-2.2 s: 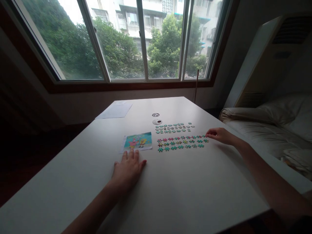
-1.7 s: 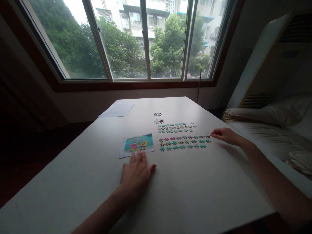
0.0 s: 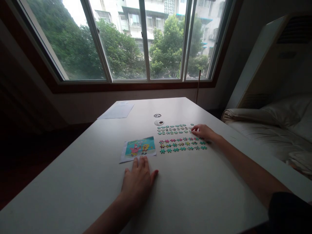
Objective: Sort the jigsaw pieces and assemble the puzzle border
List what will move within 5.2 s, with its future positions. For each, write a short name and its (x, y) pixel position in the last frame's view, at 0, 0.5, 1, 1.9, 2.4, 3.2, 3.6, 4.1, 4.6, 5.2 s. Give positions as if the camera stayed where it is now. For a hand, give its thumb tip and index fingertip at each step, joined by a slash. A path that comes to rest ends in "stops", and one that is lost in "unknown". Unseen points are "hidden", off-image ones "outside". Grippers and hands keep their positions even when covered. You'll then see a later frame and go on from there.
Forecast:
teal corner puzzle piece: (181, 132) (181, 132) (181, 131) (168, 167) (168, 167) (168, 167) (168, 167) (167, 168) (164, 167) (164, 167)
right hand: (193, 132)/(192, 131) (183, 132)/(182, 131) (181, 133)/(180, 132) (171, 167)/(169, 165) (172, 167)/(171, 167) (170, 170)/(171, 168) (171, 169)/(169, 166) (171, 169)/(168, 166) (169, 141)/(168, 141) (156, 127)/(156, 126)

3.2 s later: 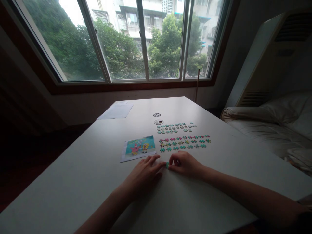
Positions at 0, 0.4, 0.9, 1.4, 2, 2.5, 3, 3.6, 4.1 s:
teal corner puzzle piece: (158, 127) (158, 127) (158, 127) (158, 127) (156, 126) (154, 124) (172, 155) (185, 159) (188, 157)
left hand: (158, 173)/(166, 165) (158, 173)/(166, 165) (159, 172)/(166, 166) (156, 174)/(162, 166) (153, 171)/(159, 164) (151, 172)/(158, 164) (151, 172)/(158, 165) (156, 173)/(163, 164) (160, 173)/(167, 163)
right hand: (170, 167)/(171, 165) (170, 167)/(168, 163) (170, 167)/(168, 164) (168, 139)/(167, 139) (155, 126)/(155, 125) (152, 124)/(153, 123) (173, 156)/(173, 158) (187, 161)/(185, 158) (190, 159)/(188, 157)

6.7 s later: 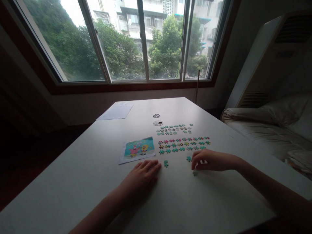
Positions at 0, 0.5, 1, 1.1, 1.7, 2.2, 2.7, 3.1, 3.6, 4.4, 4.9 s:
pale green corner puzzle piece: (195, 172) (190, 173) (174, 185) (172, 186) (170, 186) stops
pale green corner puzzle piece: (158, 131) (158, 131) (158, 131) (158, 131) (158, 131) (158, 131) (158, 131) (156, 130) (156, 132) (197, 180) (198, 180)
left hand: (155, 177)/(162, 165) (155, 177)/(162, 166) (153, 177)/(162, 167) (153, 177)/(161, 168) (162, 201)/(177, 191) (160, 203)/(173, 192) (150, 185)/(159, 173) (148, 184)/(157, 172) (148, 184)/(156, 172) (154, 181)/(162, 172) (155, 182)/(163, 172)
right hand: (197, 170)/(193, 172) (194, 178)/(196, 174) (179, 187)/(174, 181) (176, 188)/(171, 182) (177, 187)/(174, 185) (178, 173)/(176, 174) (163, 131)/(161, 131) (155, 130)/(154, 128) (156, 134)/(155, 132) (202, 187)/(198, 175) (203, 187)/(200, 178)

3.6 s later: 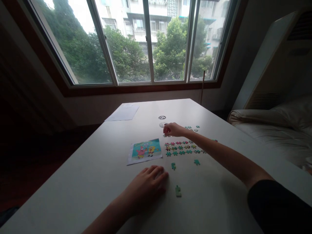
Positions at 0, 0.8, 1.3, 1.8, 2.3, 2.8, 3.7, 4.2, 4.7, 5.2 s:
pale green corner puzzle piece: (165, 134) (211, 185) stops
green edge puzzle piece: (185, 136) (185, 136) (185, 136) (185, 136) (185, 136) (185, 136) (185, 136) (184, 136) (188, 158) (190, 167)
left hand: (162, 187)/(169, 176) (167, 185)/(175, 176) (168, 186)/(175, 176) (174, 182)/(179, 169) (174, 182)/(179, 169) (173, 182)/(179, 169) (172, 181)/(178, 169) unknown
right hand: (166, 136)/(165, 135) (217, 194)/(212, 181) (219, 194)/(214, 184) (203, 167)/(198, 163) (203, 166)/(200, 162) (203, 166)/(200, 162) (187, 137)/(183, 135) (186, 139)/(184, 137) (187, 158)/(186, 156) (193, 161)/(189, 160)

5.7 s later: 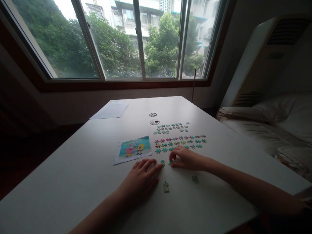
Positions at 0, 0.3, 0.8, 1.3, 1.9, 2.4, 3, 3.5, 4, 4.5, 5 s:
green edge puzzle piece: (171, 163) (166, 163) (166, 162) stops
green edge puzzle piece: (167, 132) (167, 132) (167, 132) (167, 132) (167, 132) (167, 132) (167, 132) (174, 157) (176, 160) (176, 160) (168, 161)
right hand: (172, 166)/(172, 162) (168, 165)/(168, 161) (167, 165)/(167, 162) (170, 163)/(168, 163) (174, 143)/(172, 144) (168, 131)/(167, 131) (167, 133)/(169, 132) (174, 157)/(174, 156) (179, 155)/(179, 155) (177, 165)/(174, 159) (169, 165)/(168, 159)

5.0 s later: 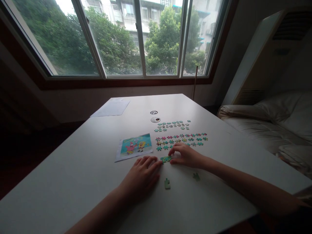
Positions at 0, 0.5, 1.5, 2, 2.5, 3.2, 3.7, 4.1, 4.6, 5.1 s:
green edge puzzle piece: (183, 128) (183, 128) (183, 128) (182, 127) (176, 154) (177, 159) (172, 156) stops
left hand: (157, 174)/(164, 163) (157, 174)/(163, 163) (163, 163)/(167, 154) (161, 164)/(169, 158) stops
right hand: (171, 163)/(170, 157) (171, 160)/(170, 158) (184, 127)/(182, 125) (183, 129)/(180, 128) (177, 156)/(176, 154) (179, 162)/(176, 158) (174, 159)/(175, 156) (174, 158)/(173, 157) (186, 133)/(185, 134) (186, 128)/(187, 127)

